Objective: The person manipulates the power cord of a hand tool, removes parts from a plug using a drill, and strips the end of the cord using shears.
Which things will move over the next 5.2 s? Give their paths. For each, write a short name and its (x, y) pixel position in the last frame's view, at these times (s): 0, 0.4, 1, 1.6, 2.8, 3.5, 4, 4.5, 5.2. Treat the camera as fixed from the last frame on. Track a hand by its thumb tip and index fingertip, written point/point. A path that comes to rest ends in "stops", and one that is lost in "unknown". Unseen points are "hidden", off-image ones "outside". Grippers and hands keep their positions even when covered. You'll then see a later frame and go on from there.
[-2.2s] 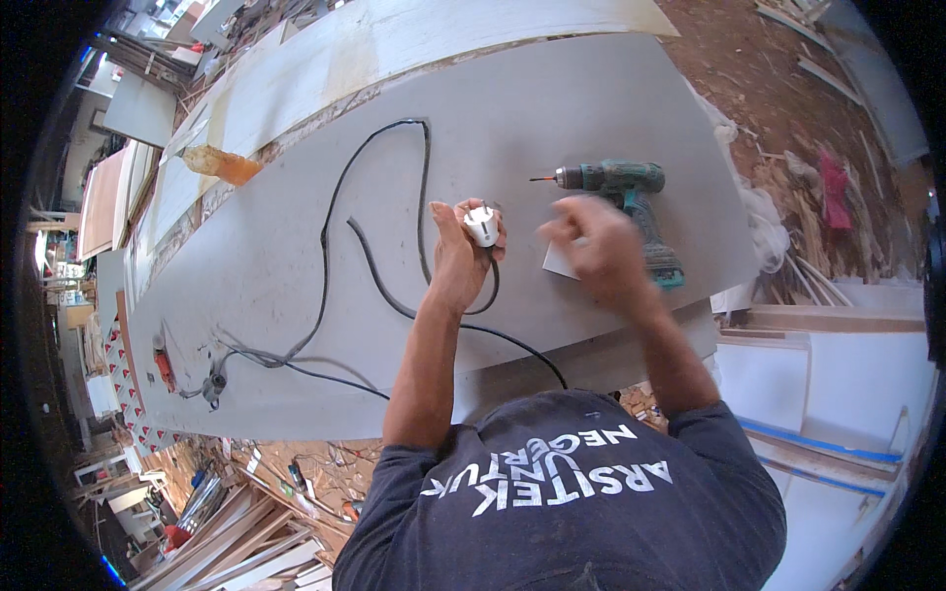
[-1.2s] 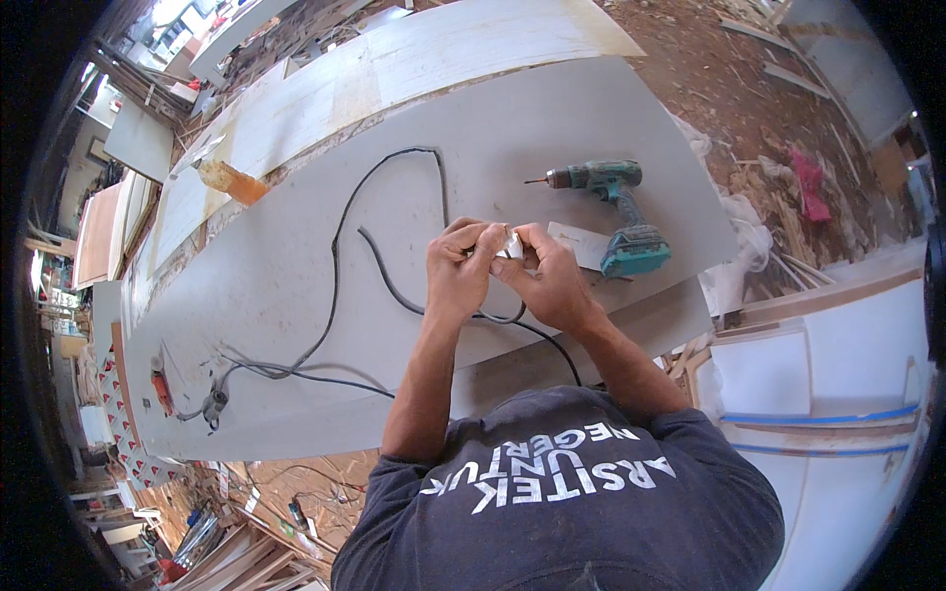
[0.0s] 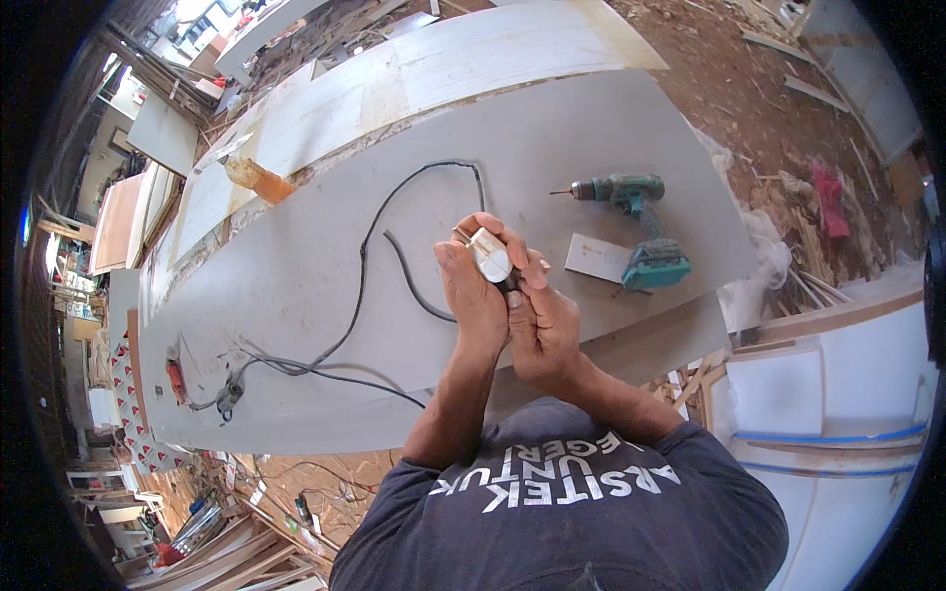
teal cordless drill: (628, 191) (628, 191) (628, 191) (628, 191) (628, 191) (628, 191) (628, 191) (626, 189) (624, 264)
white two-pin plug body: (483, 247) (479, 252) (493, 242) (519, 245) (444, 255) (472, 249) (449, 263) (446, 265) (461, 250)
white plug cover: (495, 263) (492, 267) (504, 257) (522, 263) (609, 277) (546, 237) stops
short taped dark cord: (455, 163) (447, 170) (451, 188) (453, 194) (468, 185) (470, 176) (477, 172) (465, 175) (462, 176)
left hand: (425, 246)/(495, 230) (449, 251)/(496, 234) (505, 266)/(501, 240) (532, 301)/(504, 216) (438, 219)/(467, 240) (446, 218)/(476, 234) (404, 244)/(459, 238) (409, 249)/(448, 241) (427, 232)/(466, 226)
right hand: (513, 298)/(507, 279) (520, 289)/(508, 278) (535, 252)/(519, 233) (525, 265)/(517, 262) (564, 279)/(571, 267) (554, 226)/(559, 228) (578, 253)/(582, 244) (643, 201)/(640, 217) (617, 311)/(615, 287)

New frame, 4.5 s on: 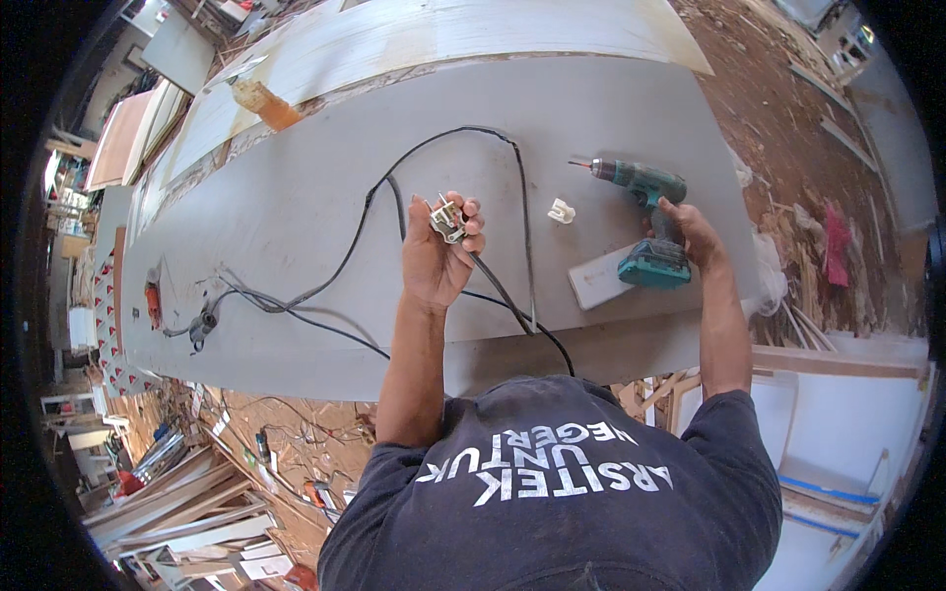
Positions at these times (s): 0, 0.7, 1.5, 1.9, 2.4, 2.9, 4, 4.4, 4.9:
teal cordless drill: (647, 182) (638, 261) (616, 290) (624, 296) (625, 299) (609, 297) stops
white two-pin plug body: (448, 222) (467, 208) (474, 217) (479, 218) stops
left hand: (412, 198)/(455, 197) (434, 183)/(477, 185) (439, 187)/(484, 192) (444, 187)/(489, 194) (446, 186)/(493, 196) (445, 191)/(487, 201) (449, 190)/(495, 203) stops
right hand: (662, 198)/(655, 213) (621, 309)/(623, 282) (594, 338)/(599, 290) (596, 341)/(600, 297) (598, 344)/(601, 302) (580, 331)/(584, 312) (592, 340)/(599, 306) (575, 346)/(608, 277) (583, 342)/(606, 291)

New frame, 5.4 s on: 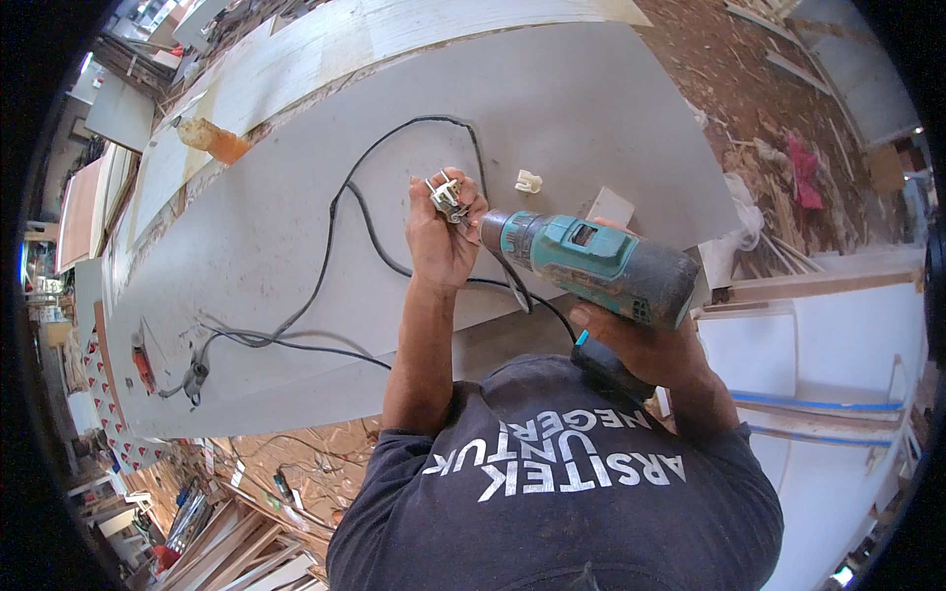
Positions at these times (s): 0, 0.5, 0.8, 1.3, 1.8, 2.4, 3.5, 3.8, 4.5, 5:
teal cordless drill: (597, 262) (623, 238) (616, 234) (605, 241) (607, 246) (617, 251) (611, 254) (609, 261) (618, 271) (608, 272)
white two-pin plug body: (448, 199) (456, 204) (464, 204) (463, 204) (462, 204) (460, 201) (465, 205) (468, 204) (462, 195) (467, 196)
left hand: (412, 178)/(455, 180) (419, 181)/(463, 182) (426, 179)/(474, 183) (427, 178)/(477, 183) (425, 178)/(475, 184) (424, 177)/(472, 181) (432, 177)/(478, 185) (431, 177)/(480, 186) (426, 174)/(474, 176) (426, 174)/(477, 177)
right hand: (580, 318)/(597, 233) (598, 286)/(599, 256) (592, 282)/(592, 254) (582, 293)/(593, 246) (583, 297)/(590, 258) (589, 303)/(600, 257) (589, 306)/(599, 260) (584, 315)/(596, 267) (592, 319)/(596, 284) (585, 324)/(591, 284)

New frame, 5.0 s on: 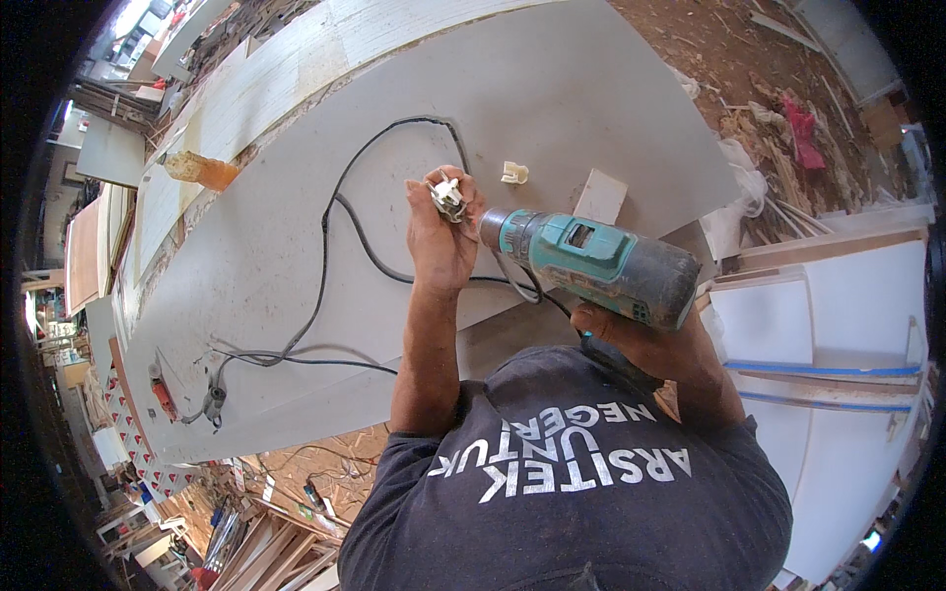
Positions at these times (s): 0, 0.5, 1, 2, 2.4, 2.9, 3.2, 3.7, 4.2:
teal cordless drill: (597, 263) (602, 260) (593, 268) (602, 261) (598, 261) (593, 268) (594, 267) (595, 262) (604, 245)
right hand: (576, 320)/(581, 277) (582, 313)/(591, 241) (575, 316)/(587, 248) (584, 315)/(594, 244) (583, 314)/(591, 244) (576, 322)/(584, 264) (580, 317)/(589, 243) (583, 314)/(597, 228) (590, 300)/(596, 224)

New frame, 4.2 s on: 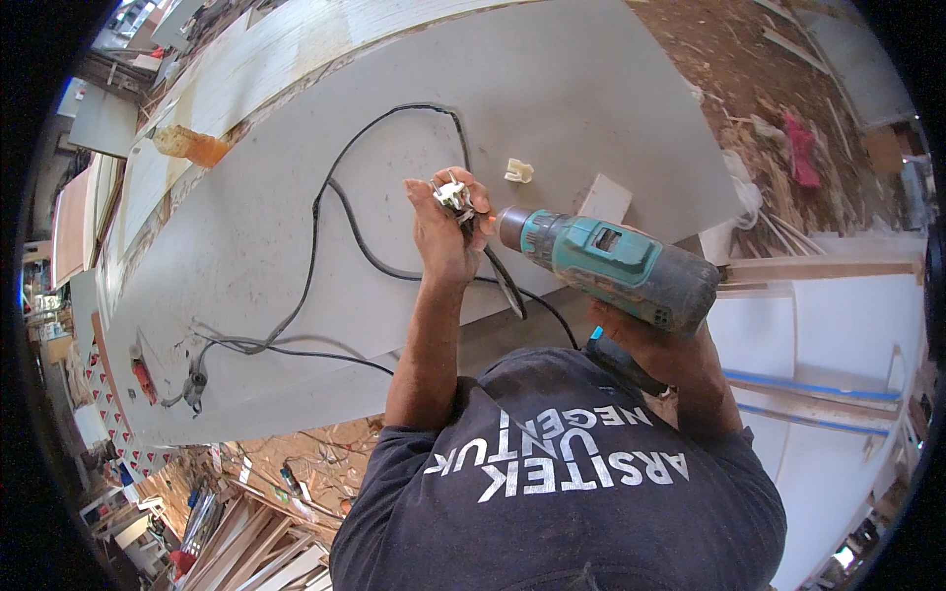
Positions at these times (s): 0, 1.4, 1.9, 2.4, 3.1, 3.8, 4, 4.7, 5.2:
teal cordless drill: (618, 266) (636, 86) (648, 96) stops
white two-pin plug body: (454, 199) (443, 202) (444, 201) (454, 186) (476, 183) (398, 278) (394, 283) stops
short taped dark cord: (430, 105) (422, 108) (424, 107) (424, 105) (429, 105) (372, 126) (372, 126) (408, 91) (438, 69)
black power cord of hand tool: (562, 319) (562, 319) (562, 319) (562, 319) (562, 319) (562, 319) (562, 319) (562, 319) (501, 379)
left hand: (401, 181)/(467, 180) (398, 200)/(445, 187) (403, 197)/(448, 184) (418, 176)/(461, 173) (441, 160)/(481, 170) (396, 250)/(398, 266) (380, 261)/(381, 270) (242, 291)/(239, 287) (435, 386)/(435, 362)
right hand: (595, 316)/(606, 239) (618, 106)/(621, 96) (607, 179)/(619, 167) (477, 226)/(482, 241) (577, 218)/(592, 210) (611, 225)/(641, 208) (615, 230)/(651, 211) (610, 270)/(647, 249) (538, 371)/(551, 371)

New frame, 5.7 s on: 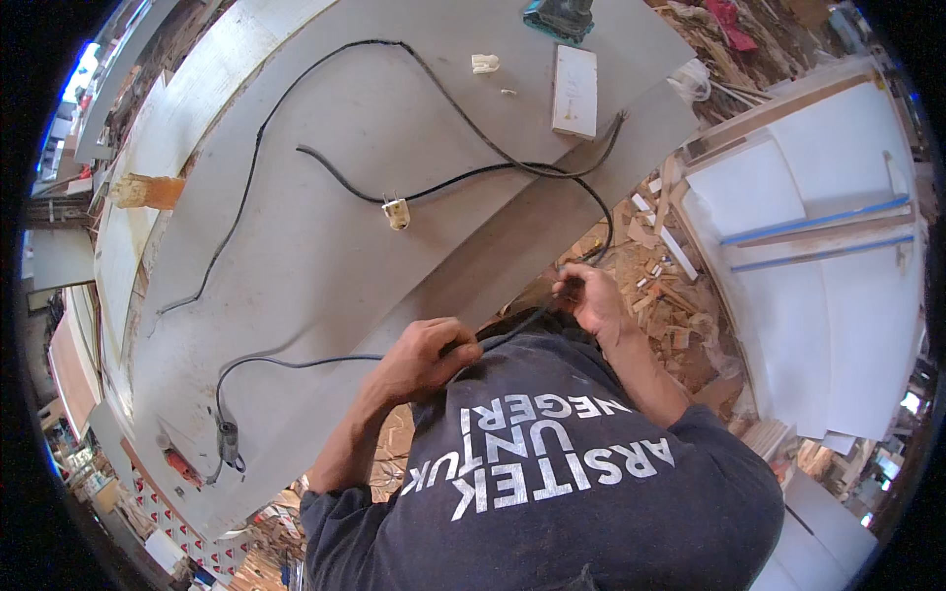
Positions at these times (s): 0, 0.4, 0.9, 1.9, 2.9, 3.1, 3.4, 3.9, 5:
black power cord of hand tool: (525, 322) (530, 307) (555, 275) (630, 218) (391, 460) (364, 482) (361, 484) (349, 452) (375, 409)
left hand: (475, 356)/(465, 350) (379, 410)/(373, 393) (375, 370)/(371, 369) (475, 160)/(499, 144) (278, 427)/(280, 416) (267, 450)/(271, 437) (274, 462)/(272, 455) (267, 409)/(261, 401) (250, 451)/(255, 454)
right hand: (575, 259)/(567, 263) (638, 165)/(598, 170) (805, 112)/(760, 80) (503, 185)/(482, 199) (402, 350)/(393, 339) (366, 344)/(358, 331) (343, 354)/(333, 341) (287, 405)/(282, 395) (328, 317)/(337, 312)

